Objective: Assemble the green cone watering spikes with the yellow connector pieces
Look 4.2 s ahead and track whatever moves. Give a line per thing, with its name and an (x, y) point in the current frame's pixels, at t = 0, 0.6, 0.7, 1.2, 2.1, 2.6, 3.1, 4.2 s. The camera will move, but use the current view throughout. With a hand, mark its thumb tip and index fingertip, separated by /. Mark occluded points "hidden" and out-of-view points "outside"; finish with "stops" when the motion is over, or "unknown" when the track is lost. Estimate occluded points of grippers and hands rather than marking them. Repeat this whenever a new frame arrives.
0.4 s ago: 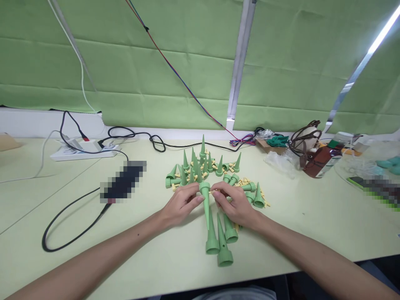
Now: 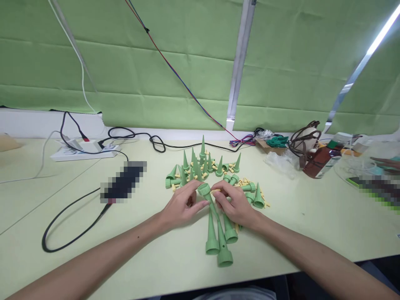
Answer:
green cone watering spike: (208, 196) (204, 195) (204, 196) (205, 199) (200, 200) (202, 195) (202, 194) (203, 198)
left hand: (206, 202)/(206, 188) (201, 197)/(207, 190) (200, 197)/(207, 190) (197, 199)/(208, 193) (203, 196)/(202, 206) (204, 197)/(210, 193) (203, 197)/(210, 192) (203, 199)/(212, 188)
right hand: (214, 193)/(212, 196) (213, 192)/(212, 195) (214, 192)/(214, 198) (214, 192)/(225, 205) (209, 200)/(210, 206) (210, 199)/(216, 204) (210, 199)/(221, 204) (212, 194)/(216, 202)

